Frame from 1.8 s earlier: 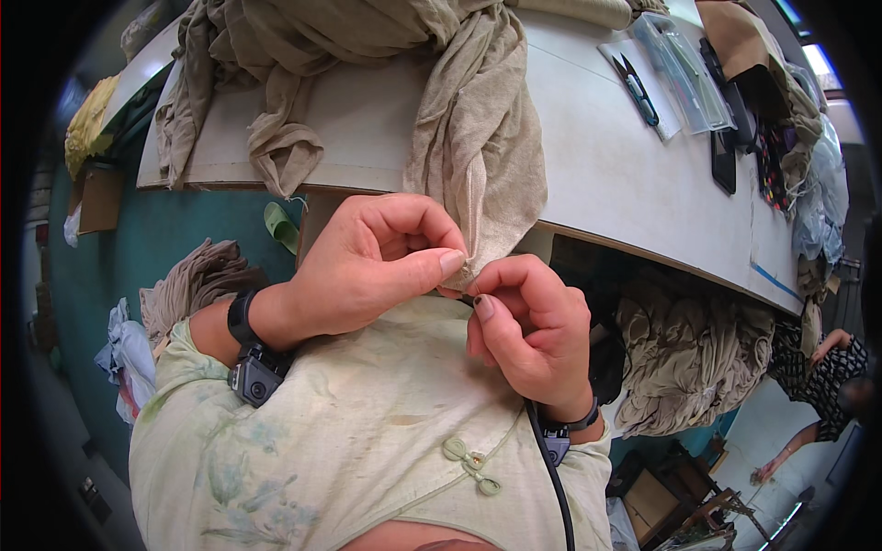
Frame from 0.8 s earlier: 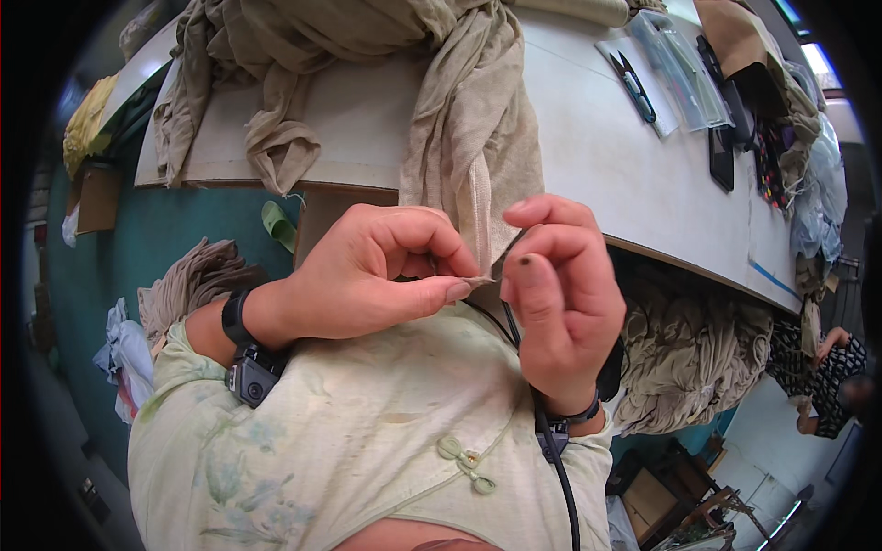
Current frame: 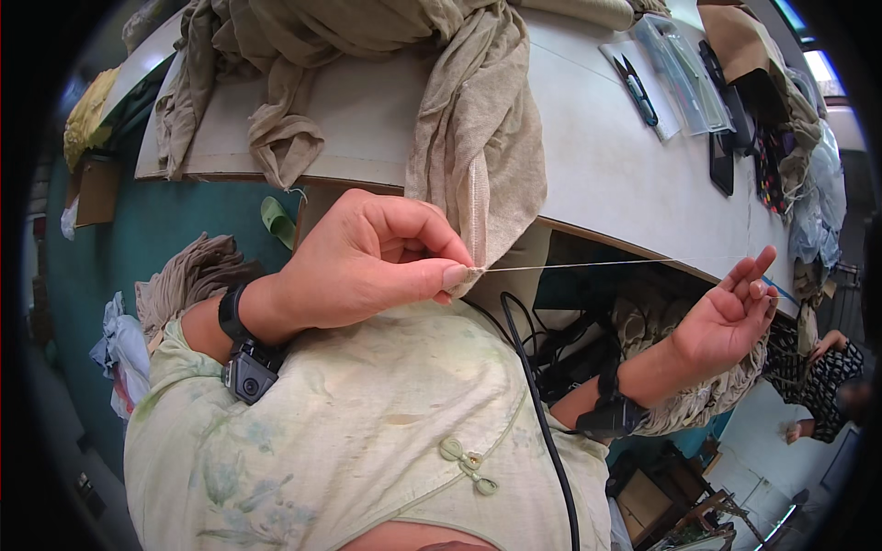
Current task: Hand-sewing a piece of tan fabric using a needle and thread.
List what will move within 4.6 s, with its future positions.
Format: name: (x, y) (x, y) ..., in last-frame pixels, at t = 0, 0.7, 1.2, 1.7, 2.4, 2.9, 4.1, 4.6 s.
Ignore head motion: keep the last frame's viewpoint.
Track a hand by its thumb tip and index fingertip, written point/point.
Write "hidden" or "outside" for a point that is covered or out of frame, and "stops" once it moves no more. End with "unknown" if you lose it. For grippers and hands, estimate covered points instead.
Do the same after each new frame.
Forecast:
tan fabric garment: (477, 135) (477, 132) (476, 131) (476, 130) (475, 128) hidden (469, 118) (462, 116)
sewing needle with thread: (766, 287) (497, 295) (489, 294) (482, 292) (482, 285) (481, 286) (485, 278) (489, 277)
right hand: (764, 301)/(771, 288) (504, 308)/(497, 286) (499, 305)/(491, 284) (494, 307)/(488, 284) (491, 305)/(487, 284) (490, 304)/(485, 281) (494, 295)/(485, 279) (497, 293)/(489, 278)

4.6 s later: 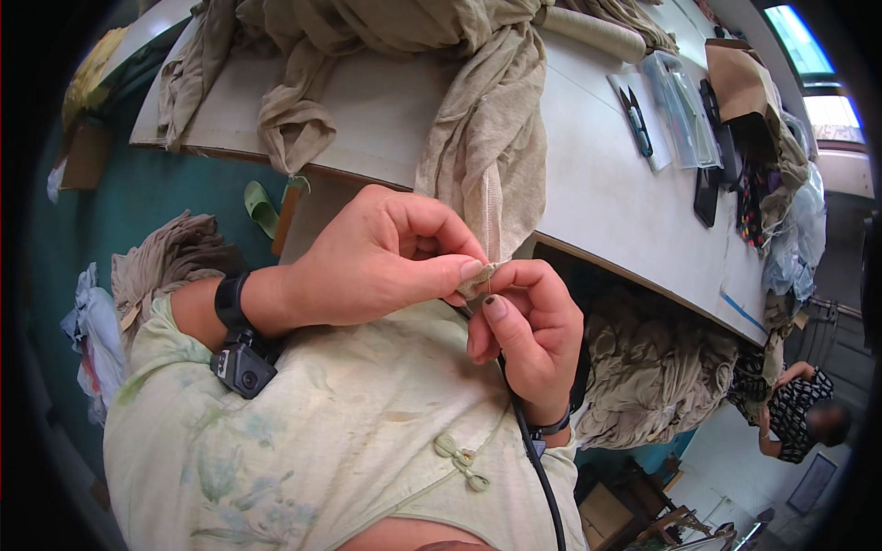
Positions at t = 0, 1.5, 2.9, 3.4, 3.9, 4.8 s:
tan fabric garment: (487, 129) (478, 126) (496, 148) stops
sewing needle with thread: (489, 284) (490, 284) (781, 396) (475, 297) (472, 296) (476, 284)
left hand: (470, 269)/(482, 271) (472, 274)/(484, 271) (443, 265)/(451, 255) (446, 264)/(452, 258) (449, 269)/(455, 260) (452, 277)/(459, 265)
right hand: (496, 300)/(489, 284) (494, 295)/(493, 280) (758, 422)/(767, 427) (491, 310)/(486, 291) (484, 311)/(481, 293) (481, 298)/(481, 277)

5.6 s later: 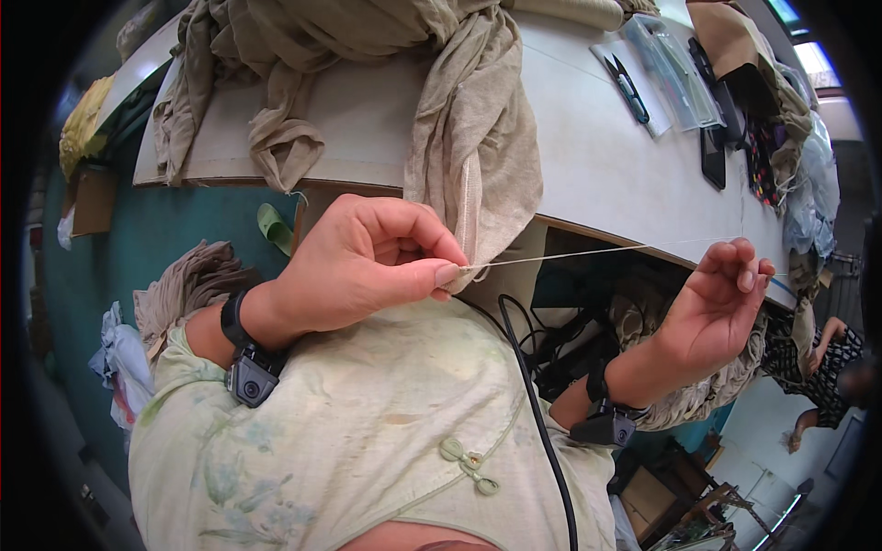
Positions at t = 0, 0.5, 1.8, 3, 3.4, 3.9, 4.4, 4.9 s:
sewing needle with thread: (761, 267) (756, 266) (470, 259) (458, 267) (458, 263) (455, 257) (450, 247) (725, 208)
left hand: (449, 275)/(455, 266) (449, 278)/(454, 268) (437, 267)/(443, 254) (427, 268)/(441, 254) (425, 263)/(439, 249) (434, 259)/(439, 239) (429, 264)/(439, 257) (444, 263)/(453, 254)
right hand: (763, 282)/(770, 261) (751, 272)/(758, 261) (477, 262)/(481, 250) (480, 292)/(474, 279) (473, 289)/(472, 277) (462, 279)/(466, 262) (463, 254)/(465, 232) (738, 211)/(731, 190)

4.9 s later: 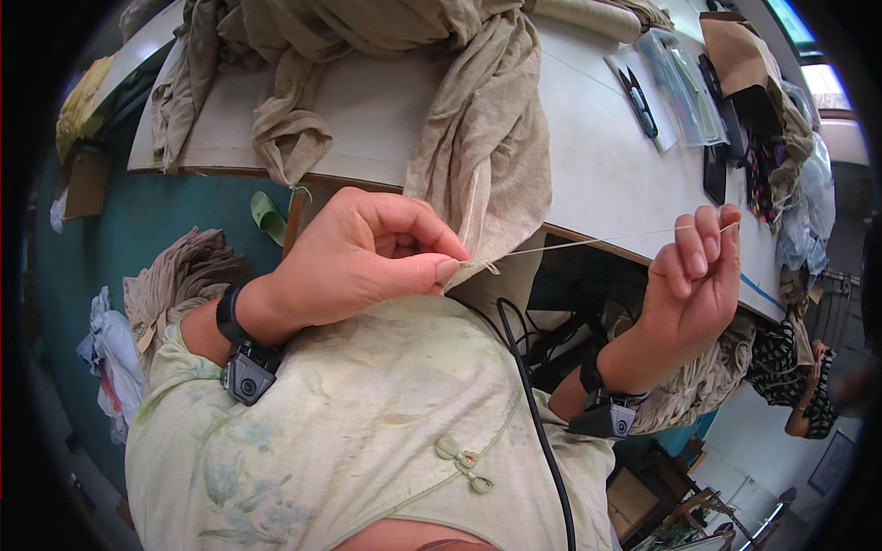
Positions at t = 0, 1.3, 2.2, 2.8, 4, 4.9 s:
tan fabric garment: (487, 135) (477, 119) (465, 100) (459, 97) stops
sewing needle with thread: (726, 227) (450, 215) (430, 160) (458, 147) (469, 141) (469, 143)
left hand: (450, 271)/(459, 262) (437, 236)/(443, 239) (418, 218)/(427, 220) (417, 252)/(425, 221) (421, 272)/(432, 236) (411, 230)/(428, 237)
right hand: (739, 231)/(734, 210) (467, 214)/(472, 203) (445, 164)/(445, 153) (468, 143)/(472, 135) (476, 139)/(485, 131) (476, 136)/(483, 132)

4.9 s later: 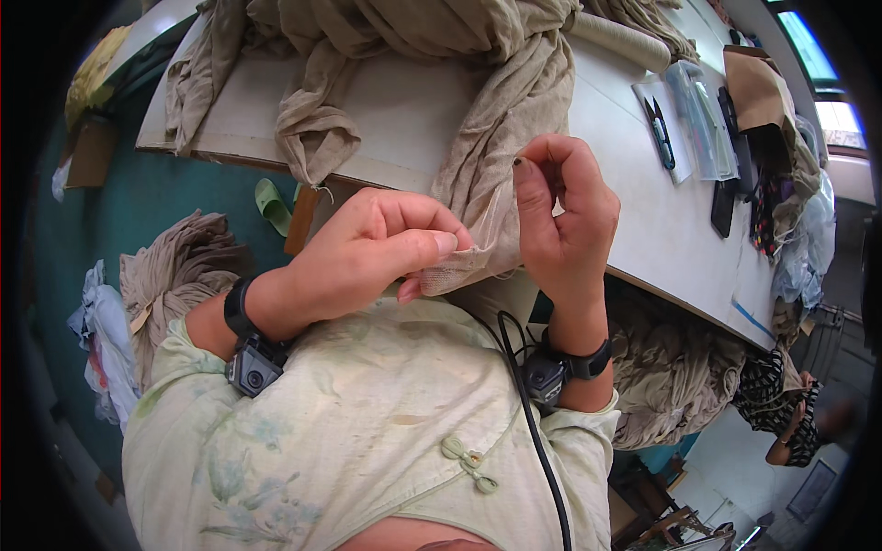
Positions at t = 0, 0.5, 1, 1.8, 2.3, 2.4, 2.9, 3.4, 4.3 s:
tan fabric garment: (510, 121) (508, 119) (509, 123) (519, 129) (524, 132) (525, 135) (525, 136) (523, 136) hidden
sewing needle with thread: (515, 165) (513, 167) (513, 165) (539, 244) (491, 297) (487, 293) (480, 283) stops
left hand: (452, 247)/(464, 255) (468, 247)/(461, 260) (467, 249)/(457, 260) (453, 265)/(465, 246) (450, 263)/(471, 258) (447, 265)/(472, 263) (444, 274)/(470, 269) (444, 276)/(470, 271) unknown
right hand: (523, 160)/(530, 157) (521, 162)/(527, 160) (521, 159)/(528, 159) (551, 241)/(556, 234) (525, 308)/(505, 298) (518, 309)/(498, 298) (512, 309)/(490, 296) stops

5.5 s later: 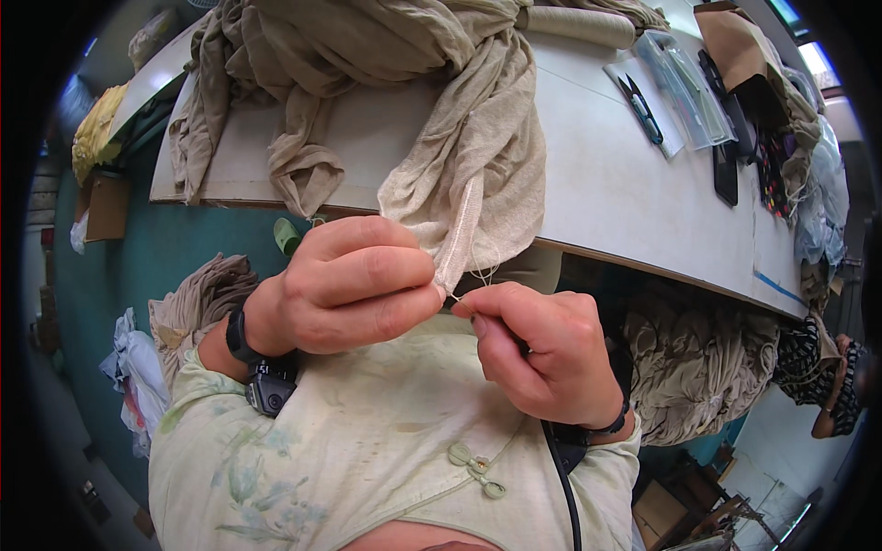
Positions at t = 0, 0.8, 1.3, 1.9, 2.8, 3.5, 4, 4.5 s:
sewing needle with thread: (453, 299) (454, 307) (466, 296) (465, 280) (470, 263) (654, 231) (762, 231) (724, 220)
left hand: (412, 296)/(433, 292) (406, 308)/(428, 304) (431, 357)/(416, 341) (437, 248)/(446, 249) (459, 259)/(460, 249) (445, 268)/(449, 257) (431, 257)/(427, 261) (424, 257)/(428, 258)
right hand: (485, 328)/(473, 315) (487, 321)/(466, 321) (482, 296)/(465, 296) (482, 281)/(465, 281) (481, 270)/(505, 234) (682, 220)/(656, 215) (768, 244)/(764, 238) (726, 224)/(716, 214)

